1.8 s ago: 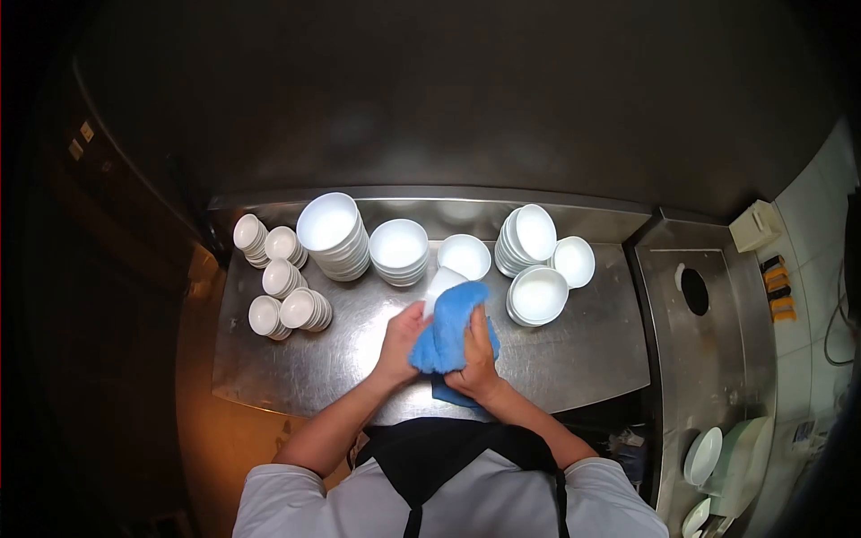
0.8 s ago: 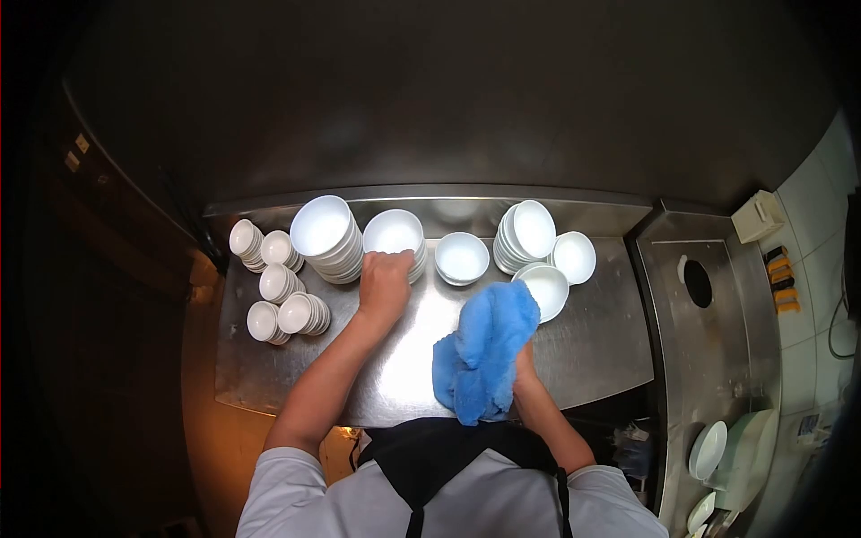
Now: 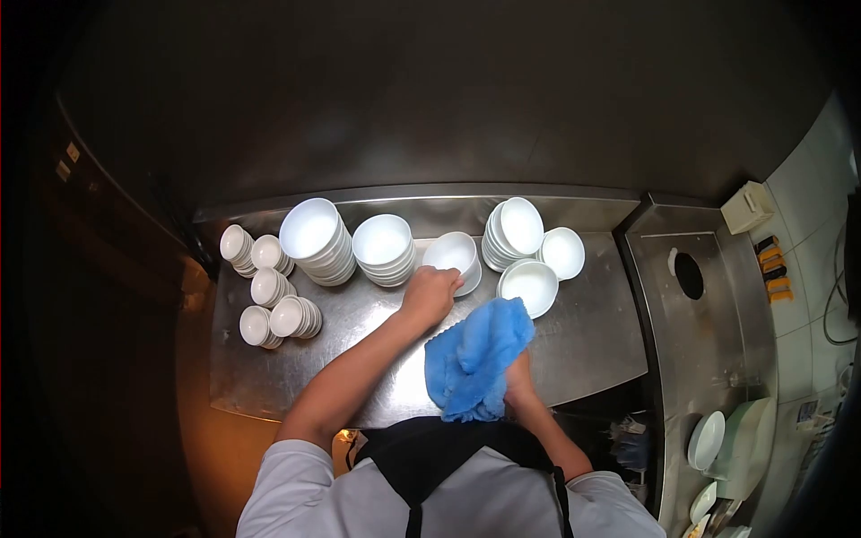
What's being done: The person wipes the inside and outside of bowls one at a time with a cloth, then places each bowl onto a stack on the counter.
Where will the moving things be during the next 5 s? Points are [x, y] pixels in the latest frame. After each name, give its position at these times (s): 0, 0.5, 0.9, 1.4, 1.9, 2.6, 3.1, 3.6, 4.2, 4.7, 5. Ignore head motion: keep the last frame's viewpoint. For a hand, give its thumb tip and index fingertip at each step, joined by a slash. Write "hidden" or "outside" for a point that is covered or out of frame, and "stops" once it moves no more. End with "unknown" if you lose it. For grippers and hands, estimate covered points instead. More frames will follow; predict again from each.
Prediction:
blue cloth: [478, 356] [490, 344] [487, 333] [454, 351] [441, 345] [446, 356] [465, 337] [484, 363] [474, 348] [460, 365] [456, 341]
white bowl: [449, 257] [477, 306] [465, 334] [446, 302] [432, 316] [417, 330] [422, 309] [455, 308] [380, 232] [372, 238] [372, 238]
white bowl: [470, 278] [470, 278] [470, 278] [470, 278] [470, 278] [470, 278] [470, 278] [470, 278] [470, 278] [445, 274] [436, 284]
left hand: [460, 280]/[453, 283] [470, 342]/[475, 335] [453, 367]/[458, 364] [431, 306]/[436, 287] [407, 287]/[443, 292] [403, 294]/[430, 300] [406, 312]/[422, 299] [467, 350]/[477, 337] [399, 259]/[400, 260] [448, 303]/[446, 301] [449, 343]/[455, 337]
right hand: [498, 330]/[491, 320] [492, 297]/[479, 291] [482, 287]/[472, 275] [455, 320]/[449, 308] [446, 346]/[439, 317] [423, 365]/[424, 342] [453, 336]/[460, 306] [468, 290]/[445, 287] [499, 295]/[470, 299] [470, 332]/[463, 328] [442, 336]/[472, 304]

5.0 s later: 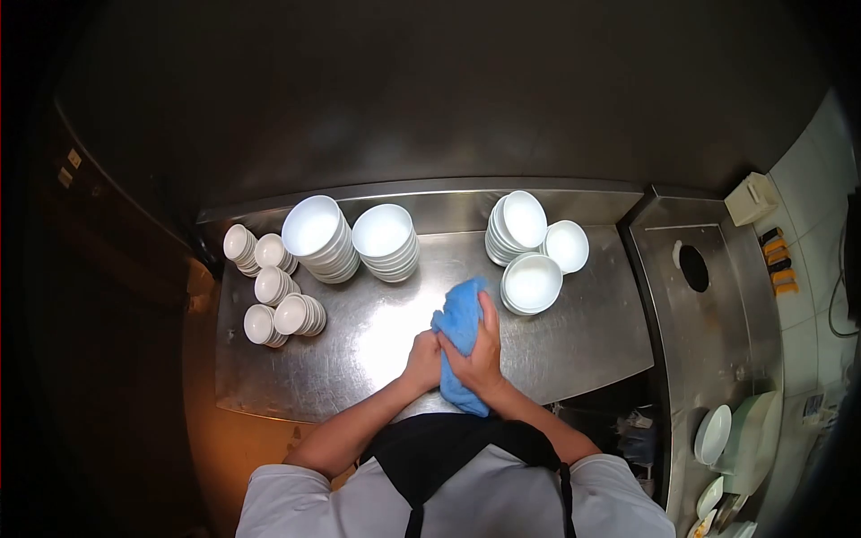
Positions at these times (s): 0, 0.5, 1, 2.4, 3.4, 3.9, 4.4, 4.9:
blue cloth: [460, 336] [447, 322] [458, 346] [455, 367] [452, 343] [481, 360] [525, 373] [527, 367]
white bowl: [443, 278] [431, 298] [414, 325] [427, 327] [394, 237] [381, 226] stops
left hand: [453, 338]/[459, 332] [437, 335]/[443, 333] [428, 329]/[411, 293] [391, 303]/[419, 295] [410, 284]/[419, 271] [420, 245]/[415, 231] [513, 294]/[519, 288] [519, 298]/[523, 295]
right hand: [446, 331]/[476, 298] [438, 312]/[444, 289] [451, 309]/[445, 297] [457, 308]/[454, 303] [465, 289]/[441, 290] [507, 319]/[489, 316] [582, 341]/[567, 335] [575, 329]/[557, 324]

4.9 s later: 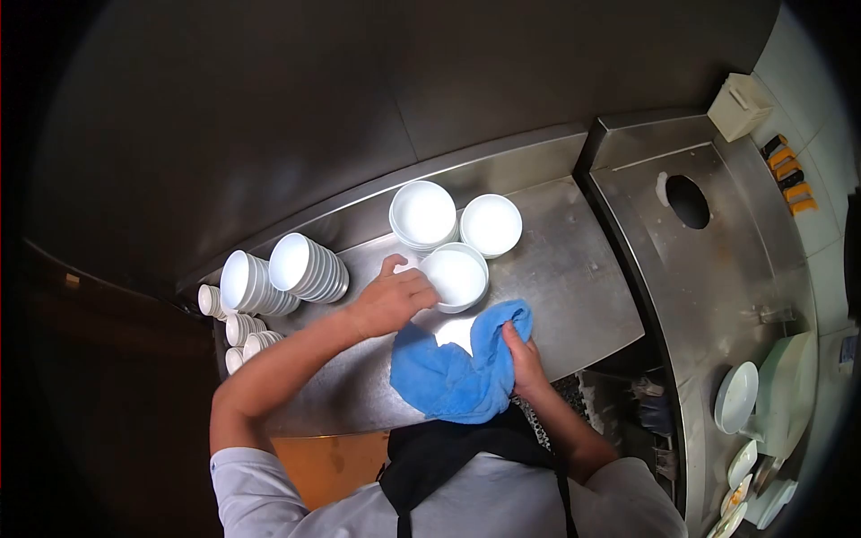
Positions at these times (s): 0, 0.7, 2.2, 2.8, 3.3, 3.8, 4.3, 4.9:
blue cloth: [459, 371] [361, 360] [343, 381] [390, 372] [408, 360] [506, 344] [527, 326] [473, 337]
white bowl: [452, 276] [346, 309] [326, 346] [328, 356] [358, 341] [372, 267] stops
white bowl: hidden [453, 277] [453, 277] [453, 277] [453, 277] [453, 277] [453, 275] [420, 305]
left hand: [423, 305]/[428, 300] [361, 359]/[360, 342] [293, 344]/[315, 331] [299, 364]/[319, 346] [366, 377]/[369, 364] [389, 293]/[395, 289] [482, 307]/[471, 290] [463, 325]/[467, 313]
right hand: [508, 322]/[494, 317] [358, 377]/[353, 339] [328, 397]/[321, 376] [387, 367]/[386, 345] [391, 309]/[384, 307] [565, 275]/[548, 264] [553, 272]/[537, 262] [475, 351]/[479, 301]

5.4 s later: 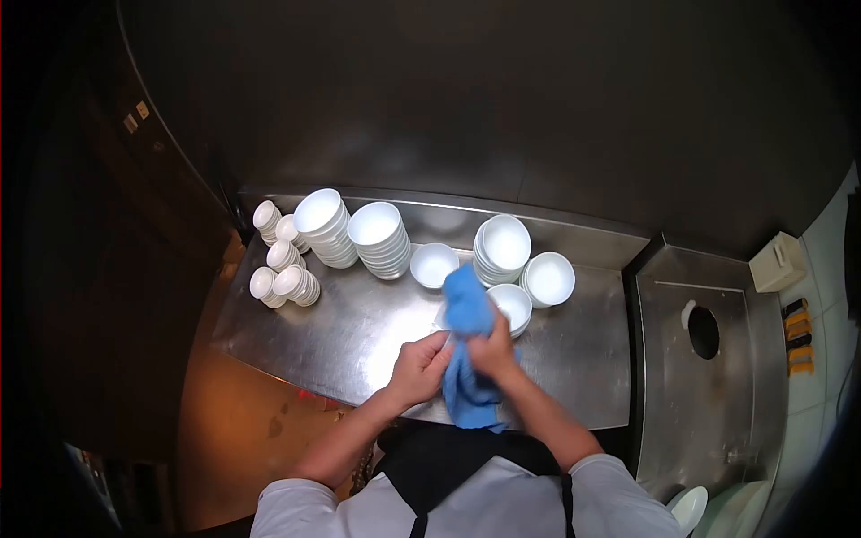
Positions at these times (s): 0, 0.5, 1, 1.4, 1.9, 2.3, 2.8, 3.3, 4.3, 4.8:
blue cloth: [467, 336] [452, 355] [444, 362] [428, 365] [428, 367] [464, 353] [470, 337] [516, 354] [509, 347] [450, 331]
white bowl: [443, 320] [438, 308] [429, 333] [427, 321] [426, 329] [439, 319] [442, 323] [437, 255] [434, 263] [434, 263]
left hand: [453, 352]/[459, 343] [431, 309]/[440, 285] [431, 308]/[455, 311] [408, 299]/[434, 311] [412, 305]/[435, 308] [411, 303]/[441, 302] [452, 360]/[456, 347] [448, 284]/[449, 283] [506, 342]/[509, 336] [455, 351]/[454, 342]
right hand: [459, 328]/[472, 296] [432, 361]/[436, 332] [448, 375]/[436, 340] [423, 373]/[418, 350] [436, 370]/[427, 345] [467, 322]/[468, 309] [470, 301]/[458, 302] [565, 308]/[532, 307] [505, 353]/[523, 324] [445, 343]/[459, 299]

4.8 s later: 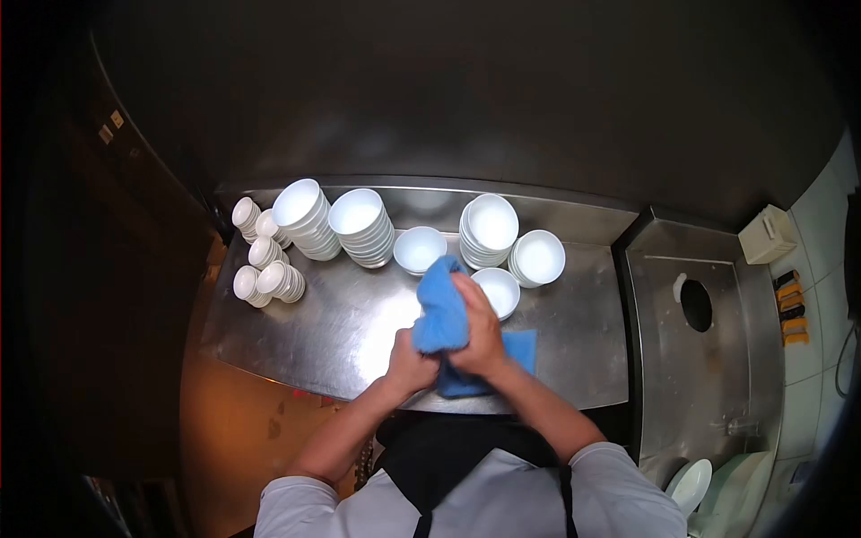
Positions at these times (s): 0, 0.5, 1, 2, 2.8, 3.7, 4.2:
blue cloth: [443, 317] [463, 333] [427, 340] [479, 325] [475, 340] [532, 353] [492, 327]
white bowl: hidden [422, 297] [424, 297] [428, 298] [418, 242] stops
white bowl: [496, 292] [496, 292] [496, 292] [496, 292] [496, 292] [491, 287] [464, 292]
left hand: [449, 338]/[447, 328] [434, 312]/[424, 267] [409, 284]/[445, 290] [394, 294]/[420, 281] [432, 276]/[434, 267] [496, 311]/[491, 311] [455, 318]/[469, 309]
right hand: [438, 330]/[449, 283] [453, 310]/[456, 292] [440, 356]/[422, 318] [477, 281]/[485, 265] [493, 294]/[474, 297] [568, 313]/[549, 311] [494, 289]/[481, 280]

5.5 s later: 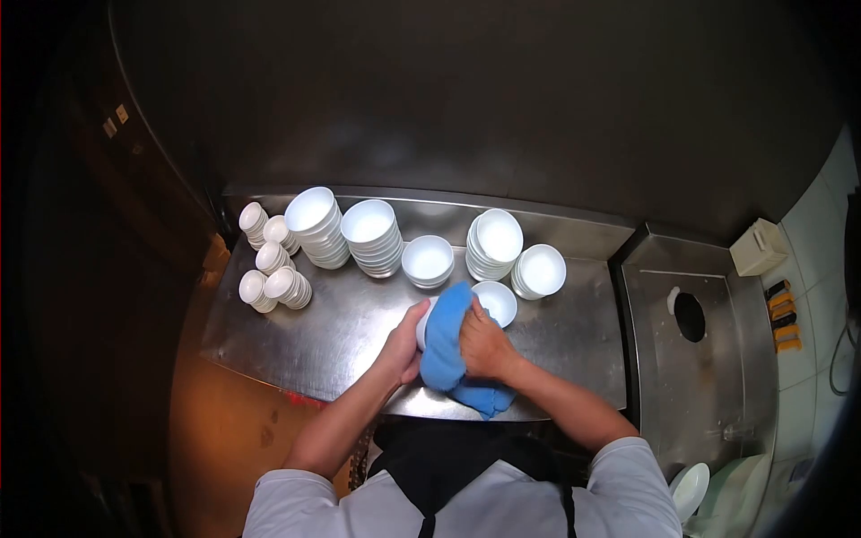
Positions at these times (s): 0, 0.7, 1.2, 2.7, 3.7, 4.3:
blue cloth: [447, 344] [476, 354] [478, 316] [507, 334] [446, 352] [449, 357]
white bowl: [428, 325] [443, 326] [450, 312] [429, 251] stops
white bowl: [494, 304] [494, 304] [494, 304] [496, 325] [436, 302] [440, 306]
left hand: [429, 299]/[451, 300] [415, 301]/[442, 300] [461, 352]/[465, 342] [497, 353]/[499, 349] [420, 288]/[453, 286] [434, 303]/[439, 294]
right hand: [451, 355]/[446, 323] [465, 311]/[467, 301] [466, 315]/[464, 293] [499, 304]/[498, 292] [446, 363]/[438, 334] [429, 367]/[424, 345]

